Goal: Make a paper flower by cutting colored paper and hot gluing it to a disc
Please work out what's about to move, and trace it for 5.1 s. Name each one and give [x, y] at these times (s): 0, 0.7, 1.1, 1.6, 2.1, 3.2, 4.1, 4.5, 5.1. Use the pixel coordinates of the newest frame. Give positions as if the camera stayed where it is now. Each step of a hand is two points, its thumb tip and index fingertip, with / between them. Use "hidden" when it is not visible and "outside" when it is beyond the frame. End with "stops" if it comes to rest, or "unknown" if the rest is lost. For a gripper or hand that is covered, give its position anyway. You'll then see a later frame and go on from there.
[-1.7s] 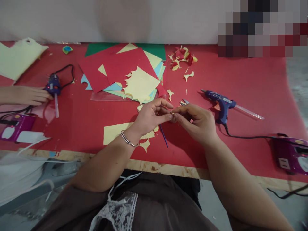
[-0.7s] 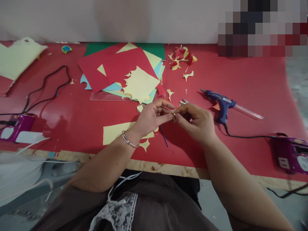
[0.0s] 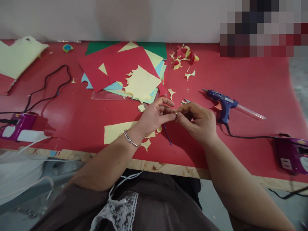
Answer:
red and yellow paper flower: [159, 129] [159, 129] [159, 129] [159, 129] [159, 129] [159, 129] [176, 105] [176, 106] [177, 113]
tiny yellow paper strip: [176, 114] [176, 113] [175, 112] [176, 110] [172, 107] hidden hidden hidden hidden
left hand: [178, 118]/[173, 107] [183, 116]/[172, 111] [181, 114]/[170, 109] [178, 110]/[170, 105] [173, 107]/[164, 102] [159, 105]/[162, 104] [182, 100]/[170, 105] [181, 101]/[169, 107] [179, 109]/[171, 112]
right hand: [178, 115]/[179, 117] [178, 112]/[178, 114] [178, 112]/[178, 113] [180, 110]/[179, 111] [183, 108]/[181, 110] [185, 107]/[183, 108] [180, 108]/[180, 110] [179, 109]/[179, 111] [181, 112]/[177, 111]

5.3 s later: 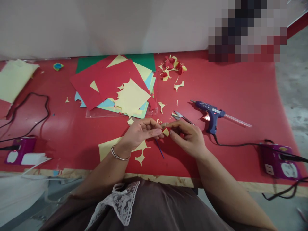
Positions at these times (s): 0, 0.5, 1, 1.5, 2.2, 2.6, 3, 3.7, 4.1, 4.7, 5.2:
red and yellow paper flower: [165, 132] [164, 134] [164, 136] [163, 134] [160, 135] [159, 142] [158, 143] [160, 139] [166, 132] stops
left hand: [164, 131]/[160, 131] [163, 134]/[160, 134] [164, 136]/[161, 136] [162, 134]/[161, 132] [161, 132]/[160, 125] [161, 140]/[159, 138] [163, 143]/[160, 140] [165, 132]/[160, 134] [165, 133]/[162, 132] [164, 136]/[164, 134] [163, 134]/[164, 135]
right hand: [169, 130]/[166, 129] [168, 132]/[165, 131] [169, 134]/[165, 134] [167, 134]/[165, 133] [167, 136]/[164, 137] [165, 141]/[160, 143] [164, 144]/[159, 144] [165, 142]/[162, 141] [171, 134]/[170, 133] stops

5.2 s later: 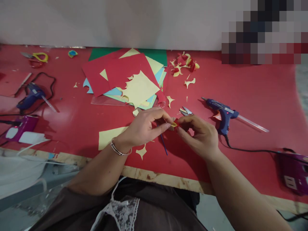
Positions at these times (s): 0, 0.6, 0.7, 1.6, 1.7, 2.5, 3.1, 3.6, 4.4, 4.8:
right hand: [178, 127]/[177, 125] [177, 128]/[176, 127] [177, 128]/[176, 127] [176, 129]/[174, 127] [175, 128]/[174, 128] [174, 129]/[174, 128] [176, 128]/[170, 129] stops

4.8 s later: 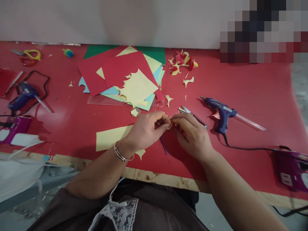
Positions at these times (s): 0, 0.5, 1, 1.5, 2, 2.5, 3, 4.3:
red and yellow paper flower: [170, 124] [169, 123] [169, 117] [166, 111] [165, 111] [164, 111] [166, 113] [166, 114]
blue hot glue gun: [222, 110] [222, 110] [222, 110] [221, 108] [220, 109] [201, 106] [196, 107] [195, 107]
left hand: [167, 125]/[168, 127] [167, 124]/[167, 126] [165, 119]/[164, 120] [162, 114]/[161, 114] [163, 114]/[161, 113] [160, 114]/[160, 113] [163, 116]/[162, 115] [163, 117]/[163, 115]
right hand: [176, 125]/[170, 127] [175, 125]/[169, 127] [197, 112]/[195, 114] [208, 115]/[224, 120] [213, 116]/[226, 120] [201, 118]/[212, 121] [197, 120]/[207, 124] [200, 119]/[208, 125]

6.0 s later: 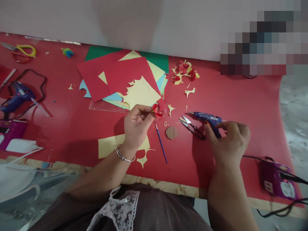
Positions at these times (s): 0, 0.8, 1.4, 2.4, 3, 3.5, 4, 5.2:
red and yellow paper flower: [157, 111] [162, 117] [162, 117] [162, 116] [161, 115] [167, 121] stops
left hand: [158, 112]/[151, 112] [160, 118]/[158, 118] [159, 118]/[158, 118] [157, 118]/[157, 117] [158, 119]/[157, 118] [161, 124]/[162, 123] stops
right hand: [206, 126]/[213, 128] [166, 124]/[165, 124] [166, 123]/[165, 125] [166, 124]/[165, 125] [171, 121]/[170, 122] [174, 121]/[174, 125] [172, 124]/[173, 127] [170, 126]/[170, 120]

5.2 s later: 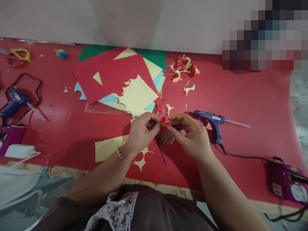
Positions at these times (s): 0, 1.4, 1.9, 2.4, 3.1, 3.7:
red and yellow paper flower: [164, 121] [196, 70] hidden hidden [207, 69] [207, 69]
left hand: [156, 124]/[158, 124] [190, 74]/[191, 69] [204, 65]/[206, 63] unknown
right hand: [168, 127]/[168, 121] [181, 124]/[178, 126] [179, 124]/[175, 128] [178, 123]/[176, 129] [178, 124]/[176, 127] [175, 126]/[175, 130]

